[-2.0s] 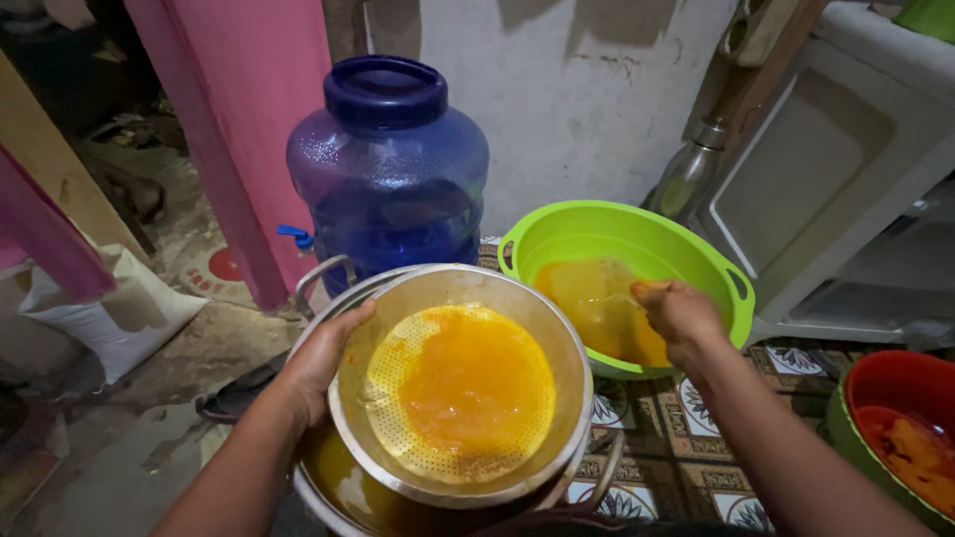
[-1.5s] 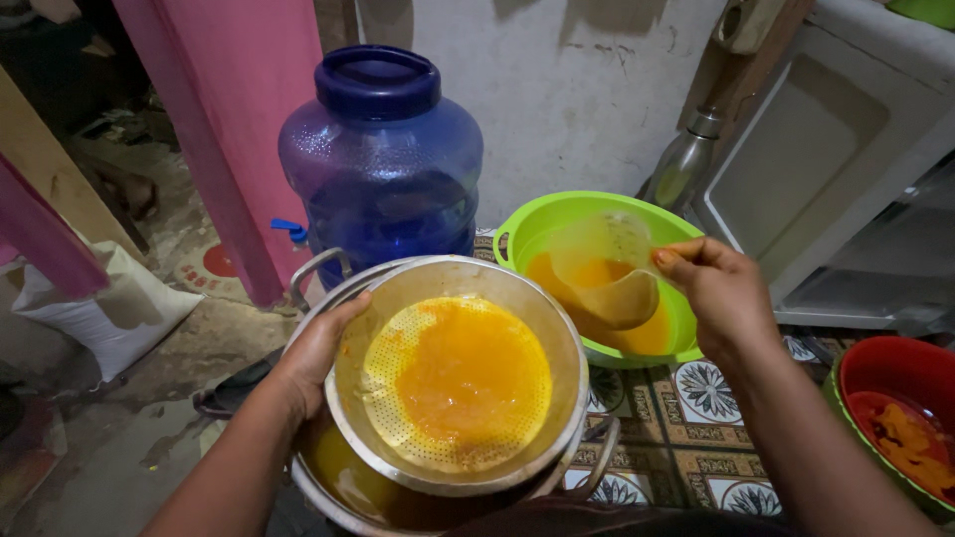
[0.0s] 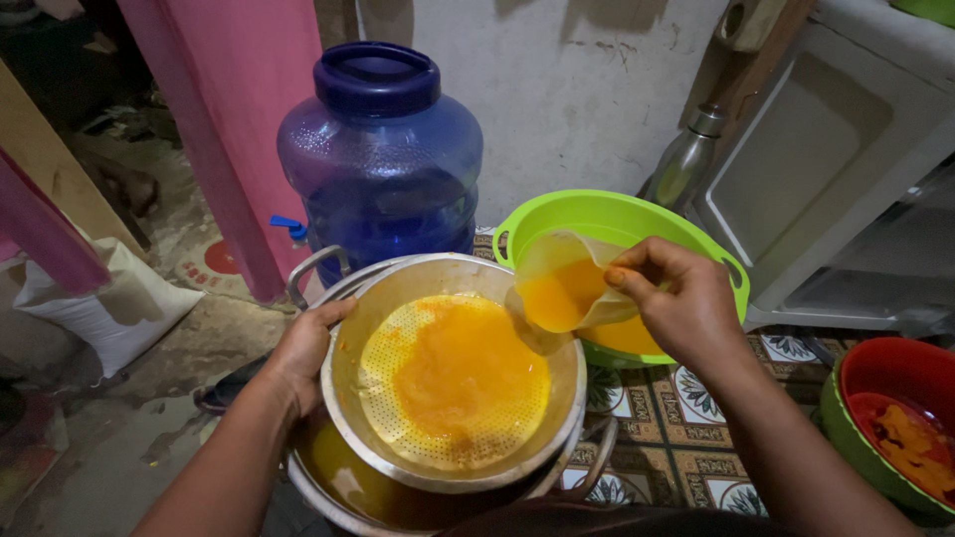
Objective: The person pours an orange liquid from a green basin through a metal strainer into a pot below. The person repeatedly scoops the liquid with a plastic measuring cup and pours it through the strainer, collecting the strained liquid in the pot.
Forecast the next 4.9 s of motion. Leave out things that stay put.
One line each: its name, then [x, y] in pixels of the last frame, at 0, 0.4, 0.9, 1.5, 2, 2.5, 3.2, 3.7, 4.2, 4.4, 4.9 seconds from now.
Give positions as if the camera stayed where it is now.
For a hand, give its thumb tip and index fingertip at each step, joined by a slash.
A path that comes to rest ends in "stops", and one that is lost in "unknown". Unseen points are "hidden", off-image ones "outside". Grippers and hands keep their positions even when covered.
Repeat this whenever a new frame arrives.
clear plastic measuring cup: [571, 283] [569, 284] [566, 286] [563, 288] [563, 288] [560, 289] [559, 290] [560, 290] [558, 289] [553, 287] [611, 275]
left hand: [348, 301]/[383, 323] [367, 316]/[394, 327] [354, 296]/[392, 313] stops
right hand: [616, 278]/[615, 276] [610, 278]/[614, 272] [605, 282]/[609, 274] [602, 284]/[607, 276] [599, 287]/[603, 280] [594, 286]/[601, 280] [593, 296]/[595, 292] [584, 302]/[587, 289] [574, 315]/[573, 303] [565, 322]/[574, 315] [643, 253]/[646, 255]

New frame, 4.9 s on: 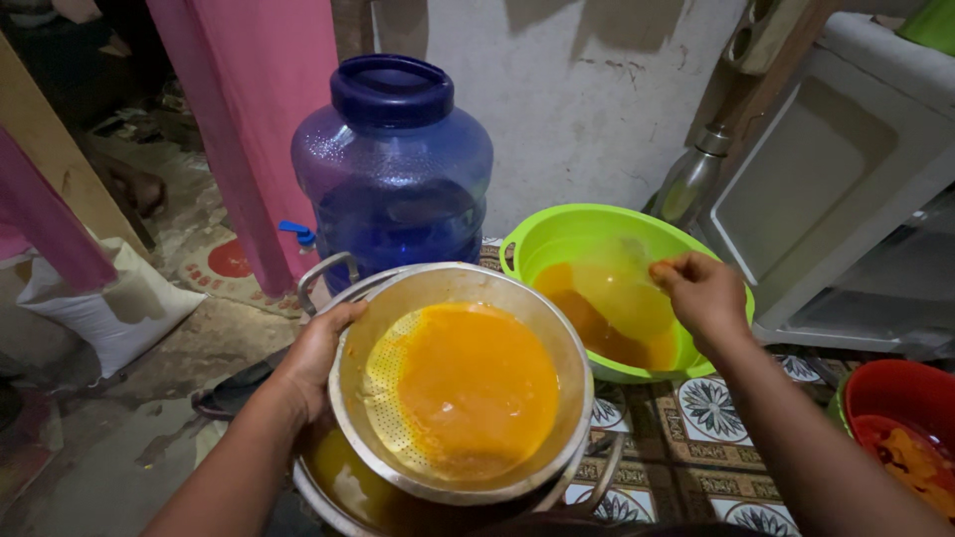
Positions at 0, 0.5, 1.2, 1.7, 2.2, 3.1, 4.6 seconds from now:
clear plastic measuring cup: [621, 289] [625, 305] [577, 305] [601, 284] [592, 288] [578, 301] [573, 301]
right hand: [653, 269]/[657, 271] [637, 310]/[637, 305] [607, 294]/[607, 298] [654, 274]/[657, 269] [638, 282]/[638, 274] [615, 299]/[620, 292] [601, 309]/[608, 299]

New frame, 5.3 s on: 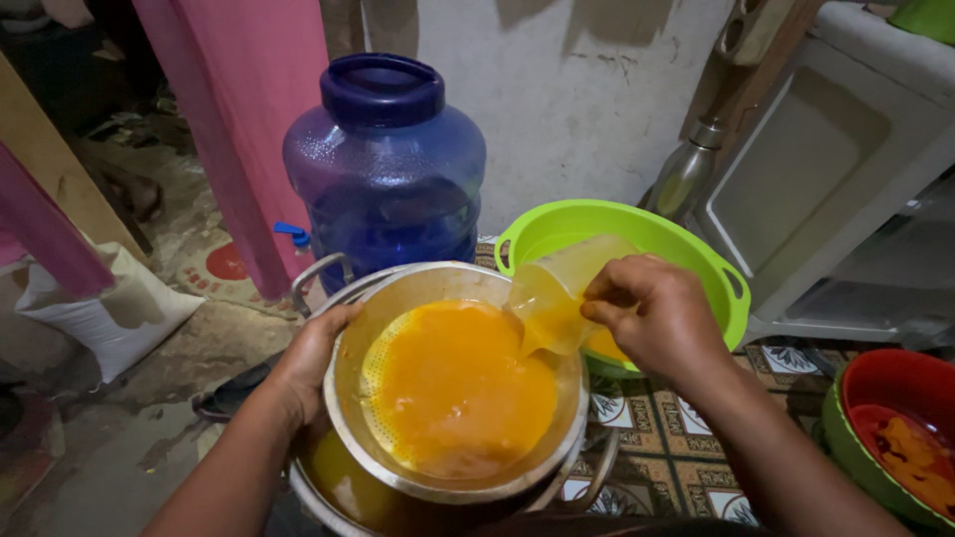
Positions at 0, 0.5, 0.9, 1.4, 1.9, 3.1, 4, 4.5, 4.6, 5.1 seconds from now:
round metal strainer: [455, 383] [456, 384] [457, 383] [457, 383] [457, 383] [460, 375] [444, 340] [448, 348] stops
clear plastic measuring cup: [566, 292] [564, 292] [561, 291] [621, 289] [618, 306] [616, 238] [609, 214] [607, 216] [606, 217] [602, 225]
left hand: [357, 307]/[396, 328] [359, 306]/[397, 325] [361, 305]/[398, 324] [356, 304]/[395, 323] [353, 306]/[392, 330] [366, 343]/[387, 347] [333, 337]/[350, 334] [344, 350]/[352, 334] [350, 360]/[359, 333] [355, 366]/[361, 339]
right hand: [587, 311]/[594, 298] [582, 323]/[587, 319] [581, 324]/[585, 321] [645, 287]/[654, 282] [628, 318]/[636, 306] [687, 229]/[685, 226] [693, 204]/[696, 197] [691, 206]/[694, 200] [688, 204]/[691, 198] [682, 211]/[681, 205]

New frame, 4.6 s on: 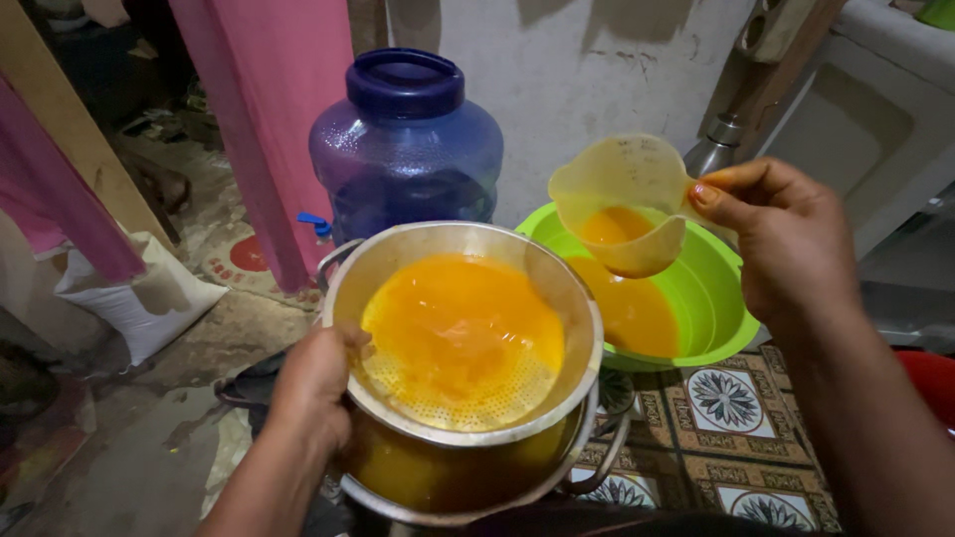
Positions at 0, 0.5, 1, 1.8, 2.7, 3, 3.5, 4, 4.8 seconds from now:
clear plastic measuring cup: [621, 203] [616, 210] [616, 210] [613, 218] [617, 223] [611, 228] [599, 243] [593, 251] [584, 254]
right hand: [703, 191]/[706, 185] [696, 197]/[695, 191] [697, 196]/[700, 192] [696, 205]/[695, 199] [689, 210]/[689, 204] [670, 209]/[672, 204] [651, 232]/[652, 228] [637, 240]/[641, 233] [618, 247]/[625, 242]

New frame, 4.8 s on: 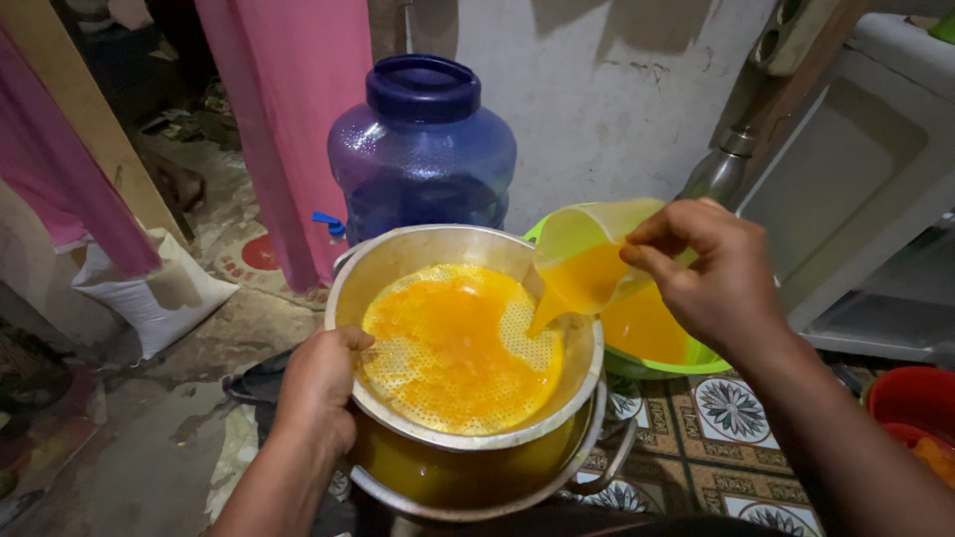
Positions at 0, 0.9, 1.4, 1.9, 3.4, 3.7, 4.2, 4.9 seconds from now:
clear plastic measuring cup: [595, 258] [572, 246] [662, 313] [662, 322] [670, 320] stops
left hand: [364, 334]/[372, 320] [366, 335]/[375, 323] [363, 337]/[375, 327] [372, 329]/[384, 321] [277, 302]/[339, 295] [288, 304]/[350, 293] [290, 296]/[356, 292] [307, 297]/[356, 290]
right hand: [628, 252]/[636, 247] [600, 295]/[605, 289] [710, 312]/[710, 312] [707, 306]/[716, 303] [563, 334]/[555, 319] [562, 334]/[552, 323] [562, 348]/[554, 337] [562, 355]/[556, 338]

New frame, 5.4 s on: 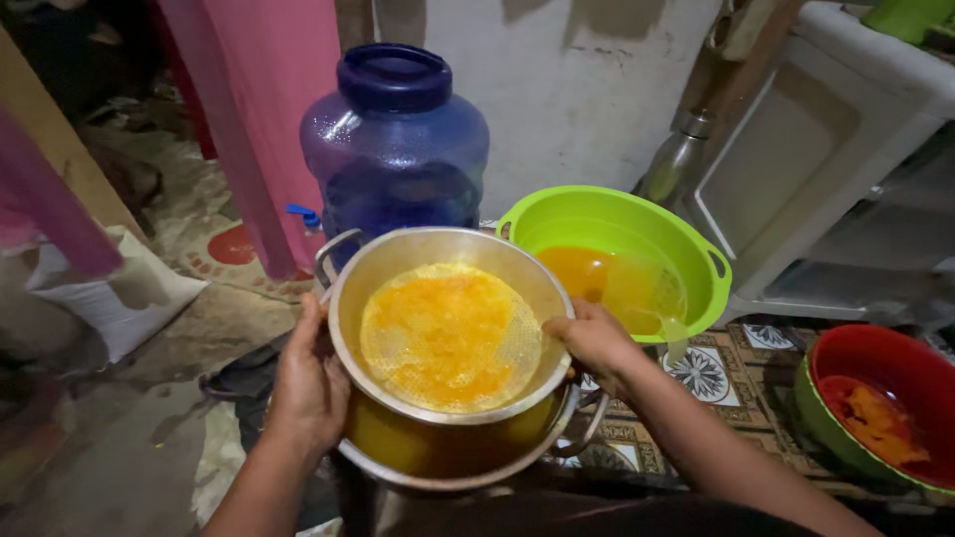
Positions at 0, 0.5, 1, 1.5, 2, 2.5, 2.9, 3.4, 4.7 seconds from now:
clear plastic measuring cup: [646, 294] [646, 294] [646, 294] [646, 294] [628, 288] [616, 274] [615, 271] [570, 275] [548, 246]
left hand: [304, 295]/[355, 285] [315, 294]/[359, 287] [325, 294]/[362, 290] [354, 337]/[357, 308] [367, 334]/[372, 316] [372, 336]/[376, 312] [371, 336]/[375, 313] [369, 333]/[382, 321] [360, 316]/[370, 302]
right hand: [547, 328]/[539, 316] [545, 326]/[534, 317] [547, 325]/[539, 314] [627, 266]/[648, 249] [651, 302]/[669, 308] [633, 277]/[642, 272] [620, 282]/[622, 278] [585, 283]/[590, 281] [586, 255]/[592, 249]

